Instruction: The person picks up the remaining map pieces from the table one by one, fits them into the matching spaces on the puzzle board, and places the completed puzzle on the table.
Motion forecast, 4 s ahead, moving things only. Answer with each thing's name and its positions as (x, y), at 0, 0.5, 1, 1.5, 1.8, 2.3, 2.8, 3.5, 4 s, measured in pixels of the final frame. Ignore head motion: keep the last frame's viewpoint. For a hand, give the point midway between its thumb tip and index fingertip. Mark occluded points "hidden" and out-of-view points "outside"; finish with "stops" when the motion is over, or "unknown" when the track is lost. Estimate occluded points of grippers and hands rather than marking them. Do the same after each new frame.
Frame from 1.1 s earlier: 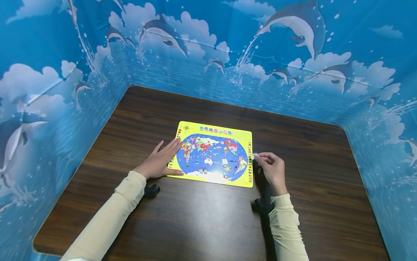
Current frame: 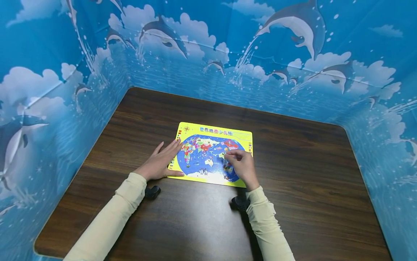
small Australia-shaped puzzle piece: (222, 155) (211, 159) (210, 160) (209, 162) stops
right hand: (221, 155) (210, 158) (208, 159) (208, 161) (206, 161) (204, 162) (206, 161) (227, 162) (241, 169)

